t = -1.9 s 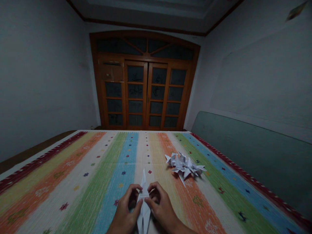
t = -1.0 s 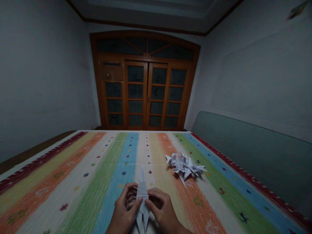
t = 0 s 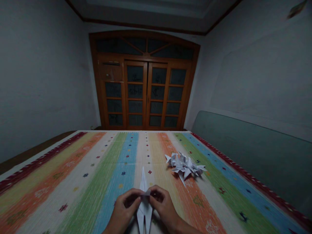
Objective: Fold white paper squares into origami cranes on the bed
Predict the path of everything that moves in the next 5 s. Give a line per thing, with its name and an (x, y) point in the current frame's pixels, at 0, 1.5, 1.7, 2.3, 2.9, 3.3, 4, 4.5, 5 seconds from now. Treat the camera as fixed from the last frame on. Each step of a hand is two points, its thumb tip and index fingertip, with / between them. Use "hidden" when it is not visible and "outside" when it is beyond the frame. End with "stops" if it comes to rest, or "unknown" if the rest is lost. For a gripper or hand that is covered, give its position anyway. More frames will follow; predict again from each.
white origami paper crane: (144, 203) (145, 197) (144, 191) (144, 193) (144, 197) (144, 197) (144, 196) (145, 196) (145, 204)
left hand: (145, 198)/(146, 198) (137, 207)/(146, 204) (139, 202)/(147, 200) (141, 201)/(142, 206) (140, 199)/(142, 190) (142, 197)/(145, 194) (140, 198)/(145, 199) (143, 197)/(143, 204) (141, 199)/(146, 202)
right hand: (145, 198)/(145, 198) (150, 205)/(145, 205) (149, 202)/(145, 205) (147, 203)/(146, 205) (149, 200)/(145, 194) (148, 194)/(144, 196) (149, 196)/(144, 195) (147, 197)/(142, 199) (147, 201)/(143, 198)

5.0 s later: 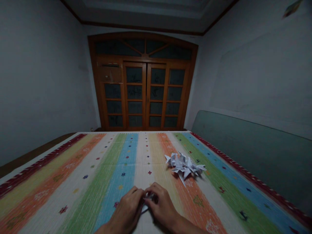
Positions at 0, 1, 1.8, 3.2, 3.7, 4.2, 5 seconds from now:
white origami paper crane: (145, 205) (146, 208) (144, 198) (142, 196) (140, 198) (143, 199) (144, 201)
left hand: (141, 199)/(146, 203) (142, 207)/(146, 206) (137, 206)/(143, 196) (140, 208)/(140, 196) (142, 208)/(138, 196) (149, 211)/(143, 199) (147, 211)/(143, 198)
right hand: (147, 202)/(143, 199) (151, 203)/(144, 203) (158, 200)/(152, 184) (155, 191)/(156, 179) (151, 198)/(144, 197) (151, 198)/(147, 201) (151, 198)/(146, 195)

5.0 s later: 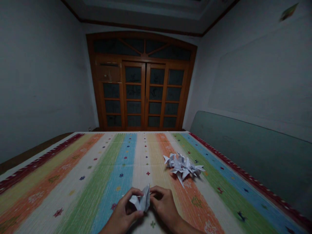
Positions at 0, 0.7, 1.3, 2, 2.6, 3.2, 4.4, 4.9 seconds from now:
left hand: (145, 213)/(141, 199) (141, 214)/(140, 198) (142, 213)/(138, 184) (144, 207)/(140, 190) (147, 211)/(146, 195) (146, 205)/(141, 197) (135, 200)/(135, 206) (134, 201)/(138, 202)
right hand: (149, 199)/(144, 197) (147, 195)/(146, 188) (149, 197)/(147, 188) (147, 196)/(146, 201) (147, 197)/(149, 197) (139, 213)/(143, 187) (141, 205)/(144, 184) (141, 209)/(143, 185)

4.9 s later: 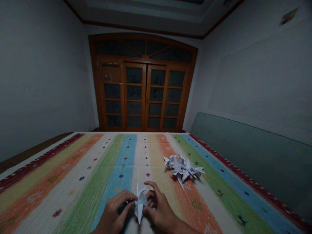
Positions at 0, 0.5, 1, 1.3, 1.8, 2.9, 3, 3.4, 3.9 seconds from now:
white origami paper crane: (141, 202) (142, 204) (150, 187) (162, 177) (170, 168) (172, 172) stops
left hand: (134, 202)/(138, 204) (134, 205)/(138, 205) (135, 203)/(140, 196) (136, 204)/(140, 205) (135, 204)/(140, 205) (136, 210)/(142, 203) (136, 221)/(141, 198) (137, 231)/(138, 197) (139, 229)/(139, 196)
right hand: (141, 211)/(143, 186) (140, 213)/(140, 191) (149, 194)/(150, 179) (162, 177)/(164, 172) (173, 173)/(172, 161) (160, 205)/(154, 193) (154, 224)/(149, 199) (150, 229)/(147, 199) (148, 230)/(147, 199)

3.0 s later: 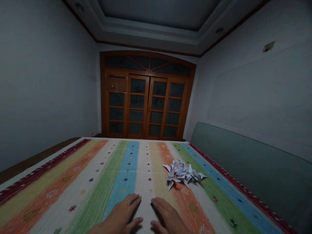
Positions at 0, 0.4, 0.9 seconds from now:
left hand: (138, 220)/(143, 201) (139, 231)/(141, 199) (141, 228)/(141, 198)
right hand: (154, 225)/(150, 203) (151, 231)/(148, 202) (149, 230)/(148, 202)

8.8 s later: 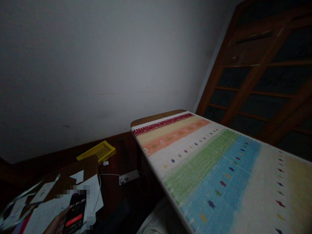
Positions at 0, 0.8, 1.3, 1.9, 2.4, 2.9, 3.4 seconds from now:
white origami paper crane: hidden outside outside outside outside (272, 218) (268, 216)
left hand: (74, 205)/(74, 208) (174, 170)/(176, 168) (246, 232)/(261, 213) (235, 224)/(261, 212) (233, 219)/(262, 213) (247, 208)/(276, 219) (250, 204)/(265, 222)

